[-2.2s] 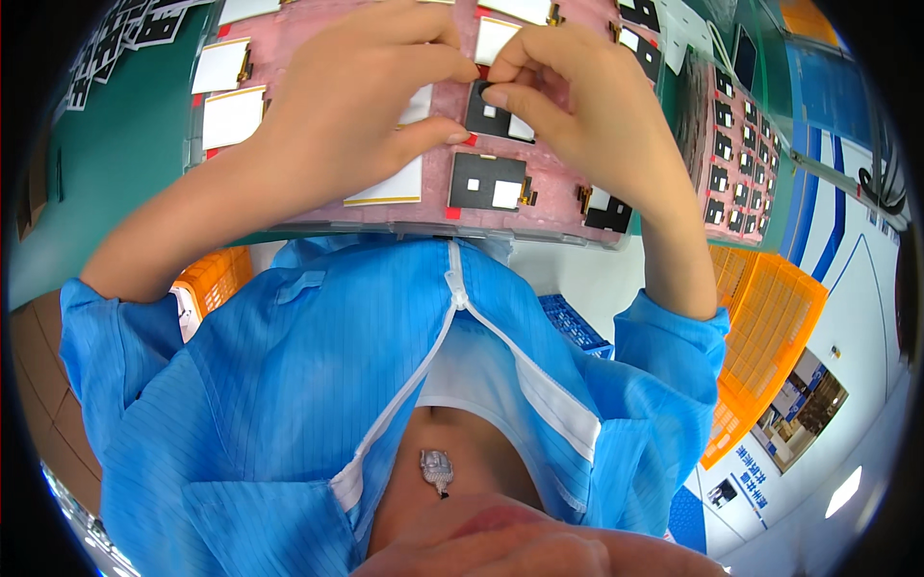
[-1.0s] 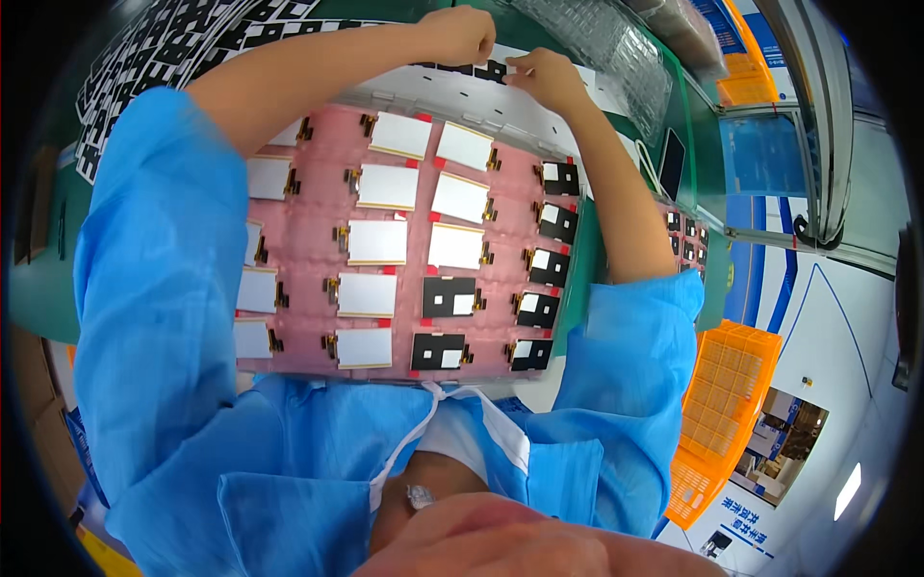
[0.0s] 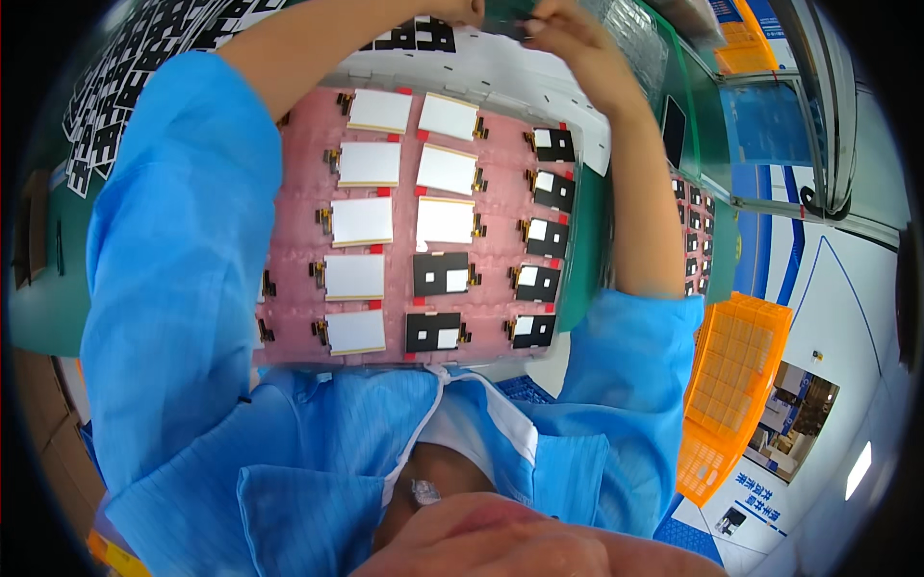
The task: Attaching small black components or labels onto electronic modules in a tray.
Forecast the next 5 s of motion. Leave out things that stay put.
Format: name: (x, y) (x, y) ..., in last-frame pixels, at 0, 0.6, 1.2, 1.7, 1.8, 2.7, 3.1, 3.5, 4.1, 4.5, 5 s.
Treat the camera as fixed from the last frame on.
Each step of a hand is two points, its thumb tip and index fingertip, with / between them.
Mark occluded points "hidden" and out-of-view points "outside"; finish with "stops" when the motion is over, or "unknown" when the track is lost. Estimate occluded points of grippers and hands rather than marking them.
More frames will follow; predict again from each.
black die-cut sticker: (508, 17) (528, 205) (494, 209) (459, 207) (459, 208) (458, 217) (457, 217) (453, 216) (455, 215) (449, 220) (460, 219)
left hand: (472, 24)/(468, 21) (415, 214)/(427, 182) (420, 224)/(415, 178) (419, 227)/(434, 181) (417, 227)/(433, 180) (418, 232)/(427, 188) (418, 232)/(428, 188) (420, 231)/(427, 187) (424, 224)/(436, 183) (420, 226)/(426, 188) (439, 2)/(441, 0)
right hand: (529, 35)/(529, 24) (540, 211)/(545, 173) (519, 187)/(524, 177) (466, 195)/(470, 190) (465, 195)/(467, 187) (462, 197)/(471, 203) (460, 198)/(468, 201) (465, 199)/(468, 194) (458, 208)/(475, 197) (462, 208)/(477, 202) (524, 24)/(512, 24)

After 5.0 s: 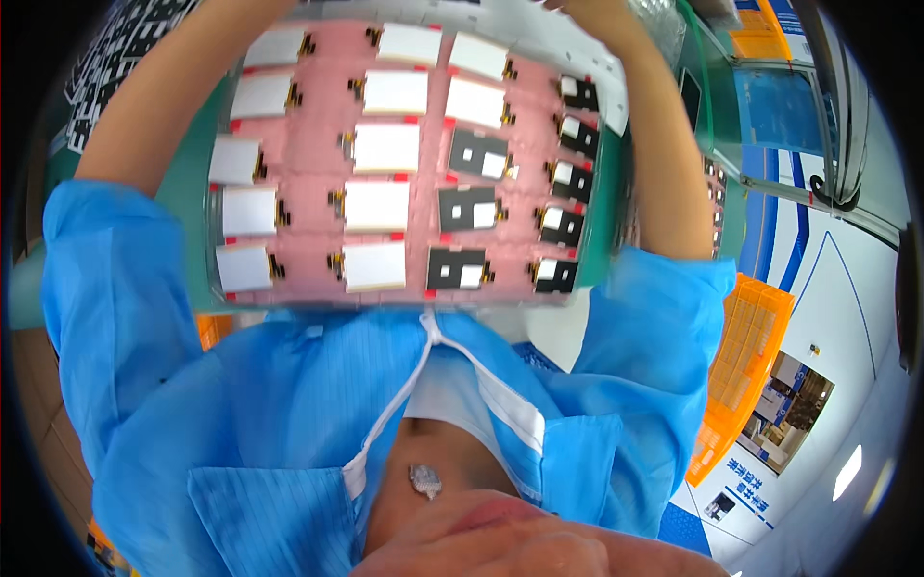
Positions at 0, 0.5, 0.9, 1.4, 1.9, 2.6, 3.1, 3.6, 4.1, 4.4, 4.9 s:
black die-cut sticker: hidden outside (496, 0) (586, 50) (547, 105) (499, 99) (480, 104) stops
left hand: outside (452, 1)/outside outside outside (433, 124)/(467, 88) (435, 113)/(448, 76) (435, 121)/(440, 79) stops
right hand: outside outside outside (587, 61)/(596, 25) (556, 115)/(555, 79) (521, 84)/(524, 72) (486, 86)/(492, 89) (484, 87)/(489, 90) stops

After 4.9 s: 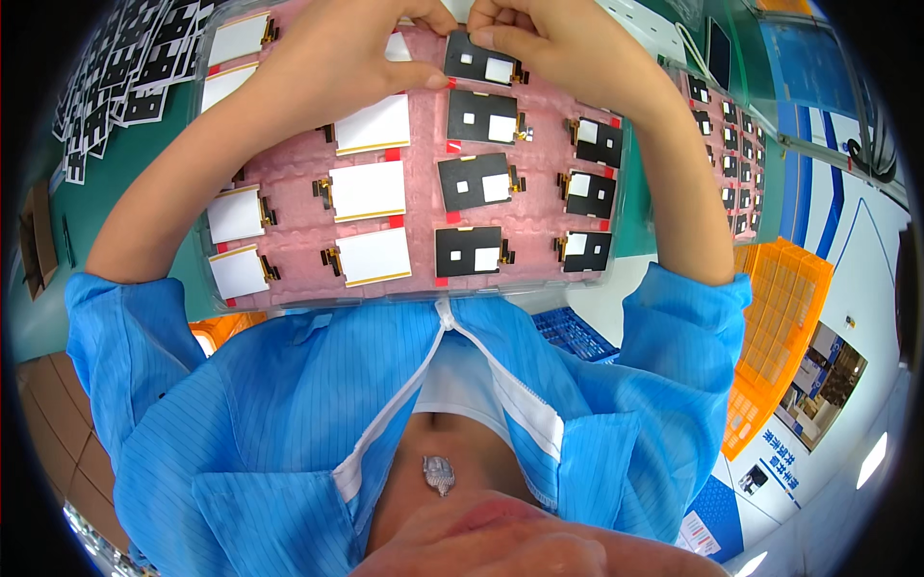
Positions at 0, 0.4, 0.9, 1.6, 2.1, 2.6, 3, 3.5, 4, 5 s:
black die-cut sticker: hidden hidden hidden hidden outside outside outside outside (518, 0) (585, 9)
left hand: (433, 81)/(433, 37) (434, 79)/(437, 36) (446, 82)/(450, 39) outside outside outside outside outside (464, 27)/(479, 14) (533, 8)/(544, 3)
right hand: (485, 37)/(487, 37) (484, 39)/(492, 35) (492, 34)/(520, 22) (502, 39)/(529, 34) outside outside outside outside outside outside

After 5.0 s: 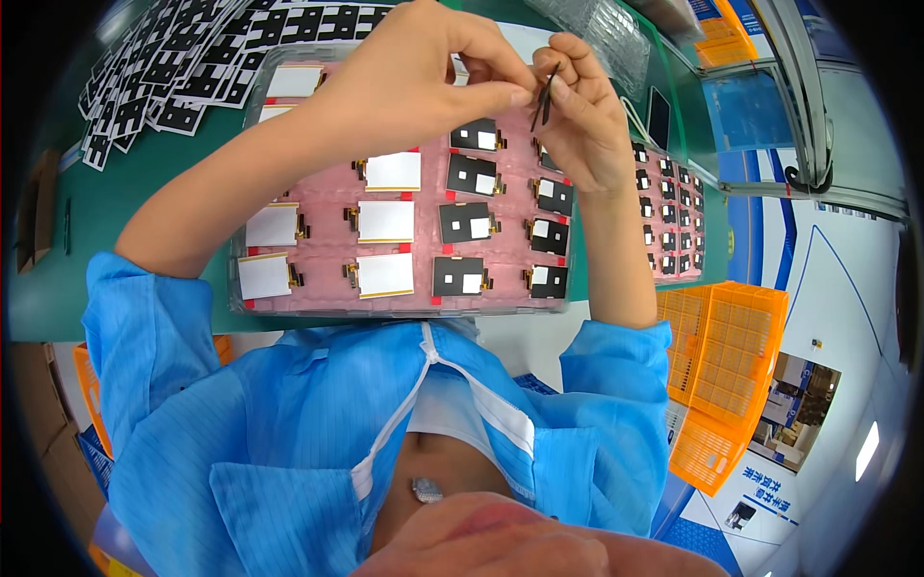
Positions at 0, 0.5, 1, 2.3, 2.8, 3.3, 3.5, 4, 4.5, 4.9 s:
black die-cut sticker: (546, 95) (534, 93) (534, 72) (629, 178) (525, 87) (503, 79) (485, 85) (475, 94) stops
white display module with flex cable: (464, 87) (464, 87) (464, 87) (464, 87) (471, 94) (479, 97) (475, 97) (480, 97) stops
left hand: (514, 95)/(521, 92) (514, 95)/(509, 95) (504, 67)/(503, 69) (423, 81)/(428, 71) (436, 102)/(447, 74) (439, 98)/(449, 73) (439, 104)/(448, 73) (453, 115)/(469, 77) (449, 118)/(468, 78) (446, 118)/(466, 78)
right hand: (563, 84)/(555, 39) (543, 84)/(539, 39) (555, 70)/(572, 29) (625, 183)/(634, 163) (543, 88)/(530, 67) (509, 69)/(510, 71) (490, 74)/(492, 75) (473, 81)/(475, 87) stops

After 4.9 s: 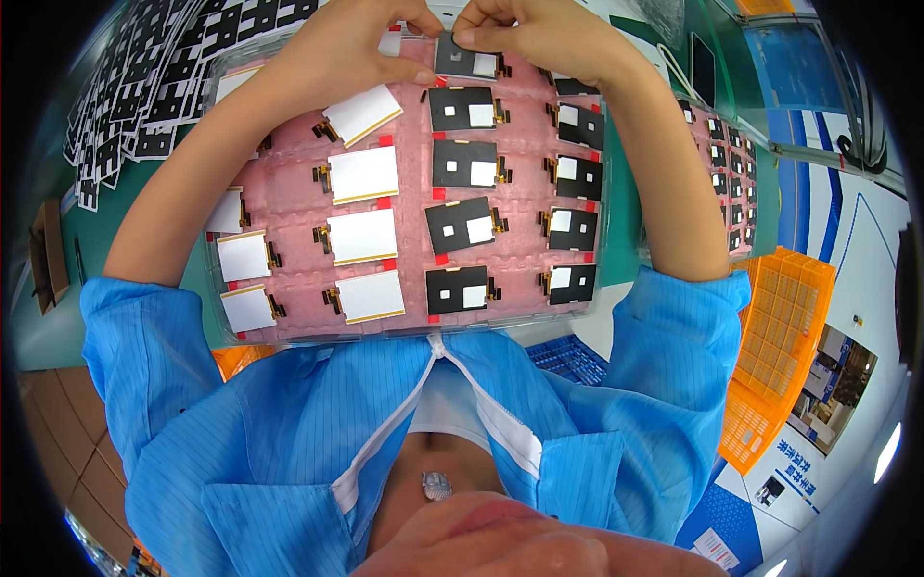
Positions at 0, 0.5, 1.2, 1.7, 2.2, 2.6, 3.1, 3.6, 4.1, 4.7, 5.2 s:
black die-cut sticker: hidden hidden hidden hidden hidden hidden outside outside (468, 101) (384, 300) (373, 293)
left hand: (425, 95)/(441, 41) (426, 98)/(435, 42) (439, 88)/(441, 39) (429, 94)/(436, 41) (435, 84)/(453, 49) (398, 3)/outside (378, 4)/outside outside (289, 2)/outside (344, 310)/(340, 262) (343, 307)/(341, 259)
right hand: (460, 42)/(464, 49) (462, 43)/(466, 47) (460, 42)/(468, 43) (459, 43)/(466, 41) (461, 45)/(481, 41) outside outside outside (517, 90)/(508, 76) (419, 283)/(410, 269) (406, 281)/(402, 266)

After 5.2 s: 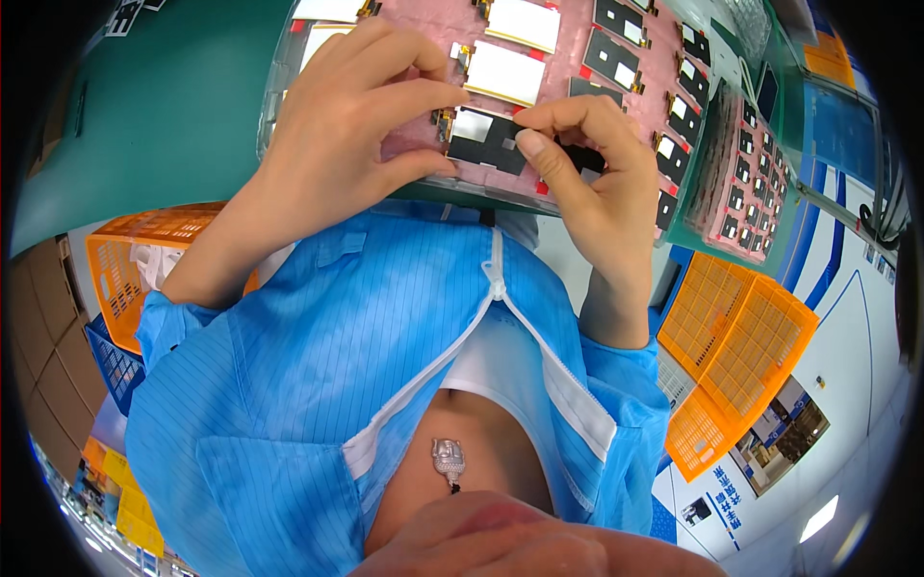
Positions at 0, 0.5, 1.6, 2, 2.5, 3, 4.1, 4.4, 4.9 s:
black die-cut sticker: outside outside outside outside outside outside (527, 91) (515, 84) (511, 85)
left hand: (424, 159)/(462, 94) (422, 158)/(462, 97) (428, 155)/(450, 99) (425, 155)/(467, 98) (416, 11)/outside outside (428, 100)/(477, 51) (440, 103)/(486, 45) (439, 103)/(484, 46)
right hand: (523, 143)/(525, 127) (520, 141)/(523, 126) (507, 145)/(512, 128) (508, 148)/(530, 126) outside outside (562, 81)/(559, 69) (552, 79)/(550, 69) (544, 81)/(543, 73)

